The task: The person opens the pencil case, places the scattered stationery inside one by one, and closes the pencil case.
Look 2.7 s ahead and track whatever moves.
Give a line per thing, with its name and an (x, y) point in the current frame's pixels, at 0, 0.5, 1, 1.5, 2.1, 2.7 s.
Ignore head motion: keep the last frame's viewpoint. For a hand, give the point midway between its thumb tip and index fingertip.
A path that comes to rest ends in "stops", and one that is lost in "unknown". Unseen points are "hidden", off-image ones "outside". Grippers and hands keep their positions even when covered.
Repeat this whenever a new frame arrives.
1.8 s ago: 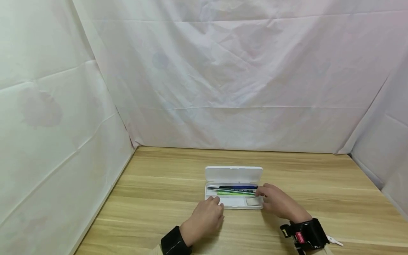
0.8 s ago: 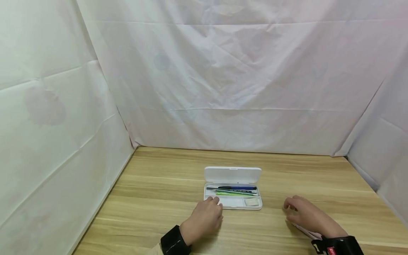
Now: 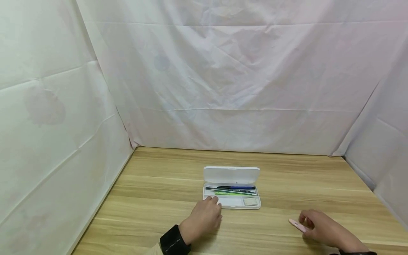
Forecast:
slim pink stationery tool: (300, 227) (301, 229) (298, 228) (282, 216) (258, 204) (246, 196)
right hand: (302, 232) (306, 236) (303, 234) (290, 225) (270, 213) (255, 204)

